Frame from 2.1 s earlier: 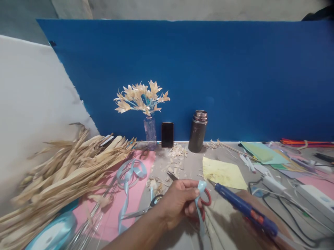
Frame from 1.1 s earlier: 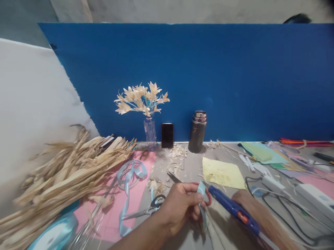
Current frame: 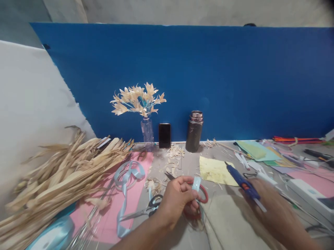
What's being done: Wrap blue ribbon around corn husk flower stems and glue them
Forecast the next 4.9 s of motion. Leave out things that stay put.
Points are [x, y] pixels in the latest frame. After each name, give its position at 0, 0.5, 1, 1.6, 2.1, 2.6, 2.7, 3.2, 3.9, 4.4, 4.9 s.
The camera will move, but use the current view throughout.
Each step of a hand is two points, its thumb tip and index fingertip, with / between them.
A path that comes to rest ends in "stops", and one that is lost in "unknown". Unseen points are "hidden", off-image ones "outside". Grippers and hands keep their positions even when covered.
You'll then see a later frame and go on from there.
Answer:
short light blue ribbon strip: [197, 190] [197, 197] [190, 192] [191, 196] [202, 203] [193, 210] [192, 210] [189, 195] [175, 191] [170, 194] [168, 193]
corn husk flower on thin stem: hidden hidden hidden [210, 160] [205, 169] [195, 177] [196, 176] [191, 165] [178, 167] [176, 167] [169, 172]
left hand: [201, 193]/[195, 182] [203, 187]/[193, 194] [189, 184]/[185, 190] [191, 184]/[186, 192] [194, 193]/[192, 191] [187, 185]/[183, 188] [184, 181]/[179, 190] [184, 185]/[182, 187] [176, 183]/[173, 183] [172, 179]/[169, 185] [170, 176]/[167, 178]

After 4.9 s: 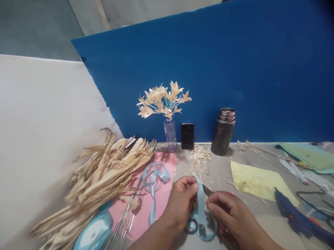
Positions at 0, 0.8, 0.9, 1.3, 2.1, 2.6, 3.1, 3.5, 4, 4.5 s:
short light blue ribbon strip: [201, 202] [201, 201] [201, 201] [201, 201] [200, 200] [200, 201] [196, 201] [197, 201] [199, 207] [212, 216]
corn husk flower on thin stem: [199, 178] [199, 176] [199, 176] [198, 175] [196, 178] [194, 180] [194, 180] [195, 180] [198, 184] [197, 185]
left hand: [202, 184]/[198, 185] [204, 186]/[201, 179] [204, 186]/[201, 179] [204, 186]/[201, 179] [196, 179]/[195, 186] [195, 179]/[195, 186] [196, 180]/[193, 187] [198, 182]/[195, 186] [201, 186]/[200, 186] [200, 185]/[200, 186]
right hand: [206, 205]/[210, 214] [206, 206]/[210, 214] [206, 207]/[209, 215] [205, 210]/[209, 216] [206, 214]/[209, 220] [206, 215]/[209, 222] [205, 215]/[210, 223] [205, 217]/[209, 225] [204, 205]/[199, 201] [207, 207]/[218, 217]

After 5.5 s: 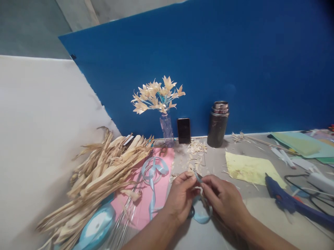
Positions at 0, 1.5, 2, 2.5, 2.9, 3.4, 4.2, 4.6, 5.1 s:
short light blue ribbon strip: [202, 196] [201, 192] [202, 197] [197, 191] [201, 185] [204, 193] [217, 205] [218, 206] [212, 208]
corn husk flower on thin stem: [195, 176] [196, 178] [192, 178] [191, 179] [190, 178] [194, 179] [200, 179] [200, 179] [201, 183]
left hand: [199, 177]/[195, 181] [200, 177]/[195, 184] [193, 173]/[191, 180] [191, 174]/[187, 181] [192, 173]/[191, 179] [197, 175]/[194, 180] [200, 177]/[202, 180] [206, 185]/[205, 183] [206, 185]/[203, 190]
right hand: [202, 184]/[201, 189] [201, 186]/[201, 193] [199, 204]/[208, 194] [206, 194]/[202, 196] [205, 182]/[209, 197] [203, 199]/[204, 207] [205, 187]/[211, 197] [205, 187]/[208, 199] [202, 189]/[207, 201]

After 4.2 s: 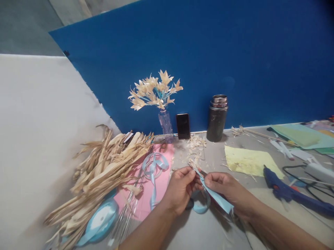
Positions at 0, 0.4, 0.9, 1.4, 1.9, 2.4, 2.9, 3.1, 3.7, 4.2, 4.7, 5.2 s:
short light blue ribbon strip: [215, 197] [216, 197] [210, 199] [202, 201] [207, 210] [211, 211] [211, 211] [212, 211] [208, 211] [215, 202] [215, 198] [210, 190]
corn husk flower on thin stem: [198, 172] [199, 172] [200, 176] [201, 180] [214, 186] [215, 185] [213, 183] [213, 183] [219, 188] [221, 186] [220, 187] [212, 179]
left hand: [199, 170]/[201, 173] [204, 178]/[204, 176] [205, 178]/[202, 182] [206, 179]/[201, 184] [221, 197]/[216, 200] [220, 195]/[212, 196] [214, 193]/[210, 197] [218, 194]/[212, 198] [222, 203]/[223, 212] [222, 198]/[220, 209] [220, 200]/[217, 211] [215, 192]/[214, 203]
right hand: [204, 179]/[210, 189] [204, 179]/[207, 191] [201, 182]/[206, 193] [276, 174]/[279, 180] [220, 186]/[218, 190] [215, 185]/[217, 195] [215, 186]/[215, 196] [216, 184]/[220, 197] [220, 186]/[217, 195] [220, 181]/[222, 190] [216, 188]/[222, 199] [221, 182]/[218, 188]

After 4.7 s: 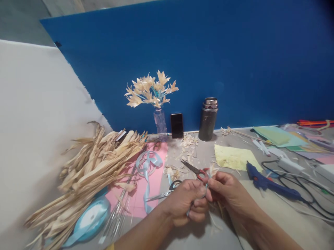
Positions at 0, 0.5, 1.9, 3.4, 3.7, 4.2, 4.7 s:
blue hot glue gun: [264, 181] [264, 181] [264, 181] [263, 178] [269, 175] [257, 173] [247, 183]
short light blue ribbon strip: [206, 187] [201, 181] [203, 185] [197, 172] stops
corn husk flower on thin stem: [210, 178] [203, 172] [213, 175] [206, 164] [206, 164] [206, 167] [205, 167]
yellow paper sheet: [235, 158] [235, 158] [235, 158] [235, 158] [240, 154] [227, 158] [226, 160]
left hand: [210, 188]/[207, 198] [206, 181]/[204, 192] [210, 190]/[216, 191] [200, 173]/[197, 183] stops
right hand: [207, 179]/[211, 189] [211, 173]/[208, 180] [212, 172]/[218, 184] [277, 189]/[266, 180] [270, 183]/[264, 175] [261, 182]/[253, 177] unknown

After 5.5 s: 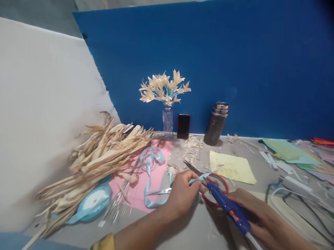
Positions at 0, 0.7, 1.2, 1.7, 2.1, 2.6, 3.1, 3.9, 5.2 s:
blue hot glue gun: [229, 208] [228, 208] [228, 208] [232, 203] [258, 189] [266, 195] stops
short light blue ribbon strip: [200, 178] [200, 178] [199, 177] [198, 176] [201, 178] [212, 188] [216, 191] [221, 192] [214, 183]
corn husk flower on thin stem: [212, 172] [209, 172] [209, 171] [208, 170] [213, 170] [227, 181] [227, 185] [233, 185] [221, 174]
left hand: [198, 186]/[202, 188] [200, 184]/[200, 184] [199, 183]/[198, 182] [198, 182]/[196, 181] [203, 182]/[199, 182] [215, 191]/[211, 193] [218, 190]/[211, 196] [217, 192]/[215, 204] [209, 186]/[209, 197]
right hand: [234, 216]/[220, 200] [233, 215]/[223, 207] [232, 215]/[223, 207] [239, 212]/[230, 201] [264, 195]/[259, 185] [224, 183]/[212, 176] [227, 177]/[226, 183] [229, 179]/[232, 186] [242, 185]/[244, 199]

